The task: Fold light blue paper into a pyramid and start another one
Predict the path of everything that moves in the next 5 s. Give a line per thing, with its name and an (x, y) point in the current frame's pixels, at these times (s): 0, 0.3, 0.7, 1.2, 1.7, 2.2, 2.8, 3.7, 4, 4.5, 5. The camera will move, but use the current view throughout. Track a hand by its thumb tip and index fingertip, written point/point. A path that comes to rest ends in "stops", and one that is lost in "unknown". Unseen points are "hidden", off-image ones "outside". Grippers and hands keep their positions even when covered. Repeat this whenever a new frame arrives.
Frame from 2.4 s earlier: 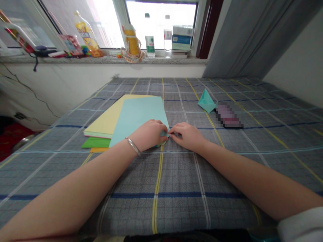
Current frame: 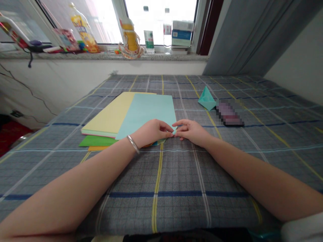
light blue paper sheet: (149, 113) (149, 113) (150, 113) (149, 114) (147, 113) (147, 112) (135, 113) (130, 117) stops
light blue paper sheet: hidden hidden hidden hidden (171, 134) (178, 126) (185, 119) (192, 123) stops
left hand: (173, 135)/(173, 134) (174, 135)/(174, 135) (175, 135)/(174, 135) (173, 130)/(170, 136) (169, 120)/(166, 124) (179, 130)/(177, 133) (161, 125)/(161, 121) (168, 126)/(165, 125) (162, 124)/(162, 124) (169, 134)/(175, 130) (168, 128)/(173, 127)
right hand: (174, 136)/(173, 128) (175, 136)/(172, 128) (175, 136)/(171, 128) (173, 136)/(173, 130) (174, 130)/(175, 122) (177, 118)/(176, 123) (208, 125)/(207, 122) (216, 132)/(220, 135) (215, 133)/(221, 136) (215, 128)/(207, 112) (209, 129)/(204, 128)

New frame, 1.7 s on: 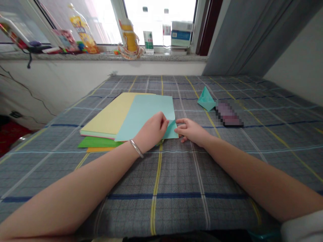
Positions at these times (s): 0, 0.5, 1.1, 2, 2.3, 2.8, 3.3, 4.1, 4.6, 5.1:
light blue paper sheet: (146, 114) (146, 114) (134, 114) (129, 118) stops
light blue paper sheet: (171, 134) (178, 127) (184, 120) (191, 124) (191, 125) (190, 126) (191, 126) (194, 121) (192, 124) (191, 125)
left hand: (168, 121)/(165, 125) (178, 131)/(176, 134) (160, 126)/(160, 121) (167, 127)/(164, 126) (161, 125)/(161, 125) (168, 135)/(175, 131) (167, 129)/(173, 128) (173, 136)/(166, 141) (168, 125)/(160, 133) (169, 127)/(162, 133)
right hand: (173, 131)/(175, 123) (176, 119)/(175, 124) (207, 126)/(206, 123) (215, 133)/(219, 135) (214, 134)/(221, 137) (214, 129)/(207, 113) (208, 130)/(203, 129) (217, 130)/(213, 130) (212, 127)/(218, 132) (210, 127)/(218, 133)

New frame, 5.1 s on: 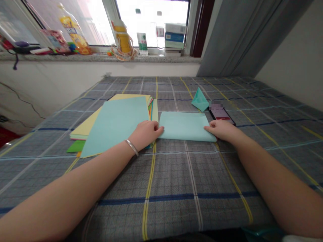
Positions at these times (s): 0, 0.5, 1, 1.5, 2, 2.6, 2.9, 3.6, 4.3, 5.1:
light blue paper sheet: (185, 126) (187, 124) (188, 124) (188, 129) (188, 129) (187, 130) (188, 130) (188, 129) (188, 132) (187, 134)
left hand: (163, 128)/(156, 135) (166, 126)/(165, 123) (165, 128)/(166, 124) (162, 121)/(158, 108) (162, 121)/(163, 109) (166, 121)/(163, 110) (167, 125)/(168, 110) (164, 117)/(163, 112) (163, 116)/(164, 112) (165, 122)/(167, 115)
right hand: (204, 128)/(212, 133) (205, 123)/(208, 120) (204, 122)/(206, 124) (206, 130)/(209, 129) (204, 123)/(204, 120) (204, 118)/(204, 113) (206, 117)/(205, 110) (206, 117)/(206, 115) (203, 120)/(201, 116) (202, 121)/(200, 117)

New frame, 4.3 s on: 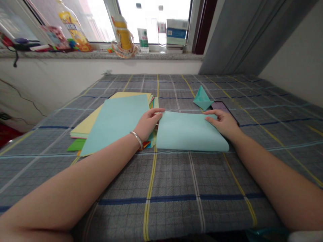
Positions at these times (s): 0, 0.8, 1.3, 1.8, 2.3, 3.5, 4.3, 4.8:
light blue paper sheet: (189, 131) (188, 133) (189, 133) (192, 133) (192, 131) (189, 124) stops
left hand: (164, 115)/(165, 111) (166, 121)/(168, 113) (166, 121)/(168, 116) (167, 122)/(169, 118) (166, 121)/(168, 117) (165, 114)/(170, 112) (168, 111)/(170, 108) (168, 115)/(170, 112)
right hand: (205, 119)/(203, 115) (204, 120)/(202, 116) (204, 119)/(204, 115) (206, 117)/(206, 114) (206, 116)/(204, 113) (205, 113)/(203, 112) (209, 110)/(206, 107) (205, 114)/(201, 113)

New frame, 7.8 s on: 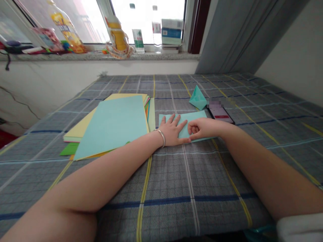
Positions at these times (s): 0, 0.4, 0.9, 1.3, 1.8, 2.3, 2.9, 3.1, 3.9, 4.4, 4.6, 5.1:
light blue paper sheet: (186, 127) (185, 128) (185, 128) (184, 129) (184, 128) (185, 129) (183, 124) (181, 122) stops
right hand: (190, 140)/(193, 136) (190, 144)/(194, 136) (200, 144)/(206, 137) (207, 144)/(214, 138) (213, 143)/(217, 139) (214, 144)/(210, 137) (186, 137)/(185, 136) (185, 131)/(186, 133) (189, 130)/(188, 133) (204, 124)/(202, 125) (208, 123)/(207, 124) (214, 118)/(214, 118)

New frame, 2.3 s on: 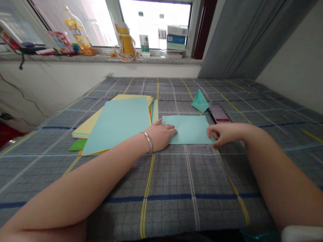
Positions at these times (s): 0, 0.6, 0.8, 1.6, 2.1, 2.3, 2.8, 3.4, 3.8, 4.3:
light blue paper sheet: (187, 130) (185, 125) (183, 123) (183, 123) (182, 122) (182, 122) (182, 122) (182, 122) (181, 121) (185, 122)
left hand: (167, 139)/(176, 134) (181, 137)/(178, 138) (181, 135)/(178, 135) (182, 134)/(178, 135) (180, 133)/(177, 135) (180, 133)/(177, 134) (179, 132)/(177, 134) (182, 130)/(179, 130) (183, 133)/(180, 133) (177, 128)/(175, 130)
right hand: (215, 145)/(211, 139) (188, 138)/(187, 137) (187, 132)/(188, 134) (191, 131)/(190, 134) (205, 126)/(204, 127) (210, 125)/(208, 126) (215, 121)/(215, 121) (192, 131)/(193, 132) (186, 132)/(187, 135) (194, 132)/(193, 133)

